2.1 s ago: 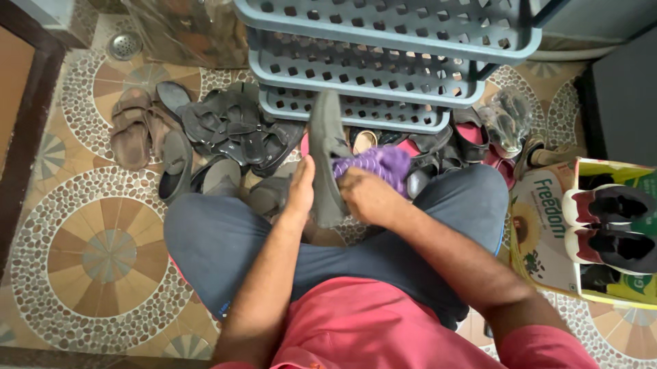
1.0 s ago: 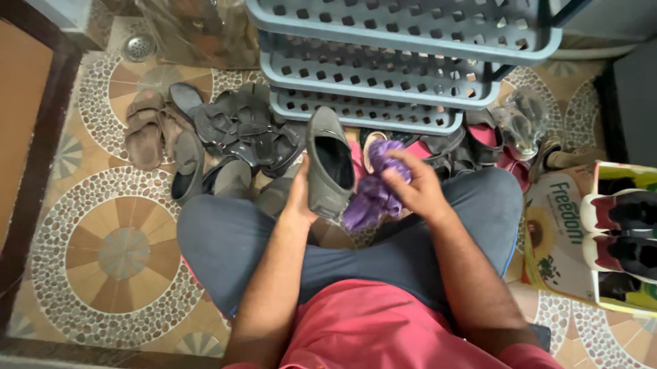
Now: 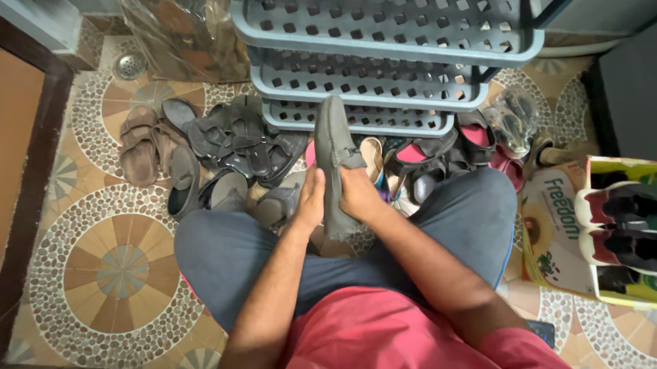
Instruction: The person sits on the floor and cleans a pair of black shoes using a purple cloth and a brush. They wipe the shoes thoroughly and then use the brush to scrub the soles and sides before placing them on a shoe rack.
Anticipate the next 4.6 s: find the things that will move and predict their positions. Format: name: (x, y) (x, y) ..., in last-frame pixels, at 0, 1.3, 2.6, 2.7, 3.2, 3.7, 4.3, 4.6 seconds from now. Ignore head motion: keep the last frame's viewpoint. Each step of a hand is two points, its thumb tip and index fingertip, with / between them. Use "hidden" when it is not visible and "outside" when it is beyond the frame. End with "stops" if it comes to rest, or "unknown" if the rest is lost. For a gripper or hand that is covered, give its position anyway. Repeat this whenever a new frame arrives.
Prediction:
dark grey loafer: (337, 164) (324, 165) (281, 124) (280, 142) (298, 151) (325, 109) outside outside
purple checked cloth: (383, 191) hidden (369, 195) (366, 197) (362, 224) (359, 212) (479, 67) (480, 50)
left hand: (319, 173)/(325, 159) (310, 173)/(310, 149) (274, 155)/(256, 126) (260, 153)/(277, 140) (277, 166)/(292, 150) (293, 159)/(294, 157) (322, 182)/(321, 182) (321, 183)/(319, 183)
right hand: (338, 184)/(328, 166) (347, 185)/(341, 182) (367, 175)/(366, 160) (364, 173)/(366, 162) (344, 198)/(345, 180) (346, 196)/(361, 185) outside outside

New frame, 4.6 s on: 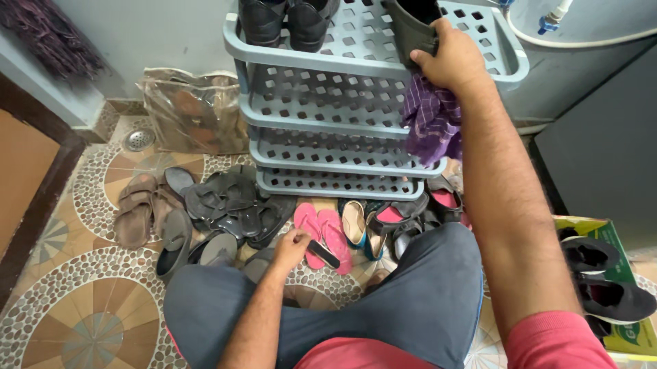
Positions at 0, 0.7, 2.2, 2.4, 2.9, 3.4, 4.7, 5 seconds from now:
dark grey loafer: (174, 244) (174, 244) (174, 244) (174, 244) (174, 244) (174, 244) (337, 219) (333, 198)
purple checked cloth: (431, 121) (423, 117) (319, 244) (320, 244) (323, 255) (330, 280) (377, 194) (380, 188)
left hand: (309, 236)/(306, 235) (310, 240)/(307, 239) (308, 214)/(317, 218) (305, 226)/(311, 231) (244, 222)/(235, 229) (184, 248)/(170, 254) (322, 266)/(325, 260) (328, 223)/(318, 208)
right hand: (414, 56)/(434, 28) (409, 49)/(428, 19) (317, 220)/(306, 227) (316, 227)/(310, 230) (318, 240)/(329, 237) (316, 273)/(324, 256) (373, 187)/(377, 182) (372, 190)/(382, 180)

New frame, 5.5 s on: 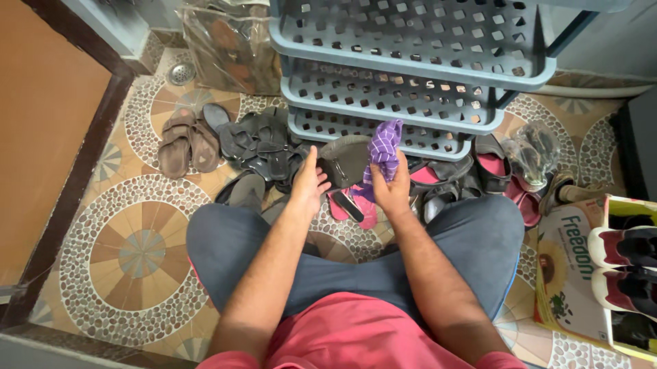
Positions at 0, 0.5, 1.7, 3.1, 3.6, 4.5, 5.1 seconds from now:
dark grey loafer: (345, 162) (335, 168) (332, 168) (378, 198) (343, 185) (325, 150) (338, 157)
purple checked cloth: (383, 154) (380, 155) (319, 179) (435, 185) (429, 147) (361, 160) (355, 130)
left hand: (313, 151)/(320, 159) (306, 156)/(327, 156) (346, 203)/(346, 170) (367, 219)/(380, 194) (327, 178)/(355, 172) (315, 172)/(317, 152) (329, 173)/(334, 151)
right hand: (374, 165)/(387, 147) (386, 163)/(392, 144) (317, 210)/(306, 192) (446, 180)/(445, 175) (360, 184)/(360, 159) (342, 178)/(341, 156) (356, 147)/(363, 124)

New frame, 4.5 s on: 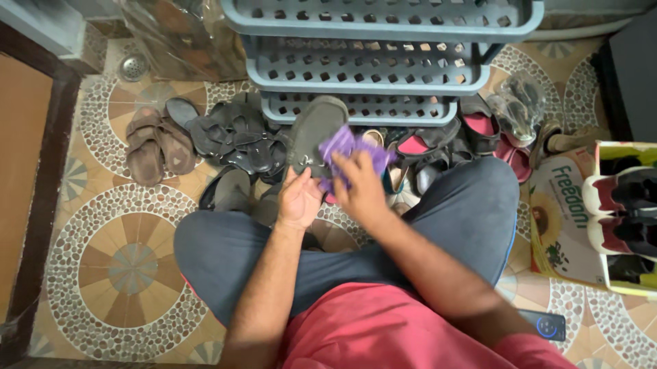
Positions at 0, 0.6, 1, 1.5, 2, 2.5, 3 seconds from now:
dark grey loafer: (313, 146) (328, 151) (326, 133) (334, 164) (328, 189) (330, 164) (342, 158)
purple checked cloth: (354, 154) (346, 126) (365, 211) (368, 204) (367, 236) (355, 169) (360, 179)
left hand: (307, 172)/(306, 150) (321, 171)/(323, 145) (319, 151)/(323, 138) (333, 178)/(336, 172) (342, 204)/(350, 192) (315, 180)/(322, 172) (317, 172)/(339, 165)
right hand: (337, 175)/(333, 152) (349, 143)/(353, 119) (368, 194)/(367, 174) (368, 183)/(362, 168) (354, 207)/(352, 201) (336, 202)/(336, 180) (344, 227)/(332, 216)

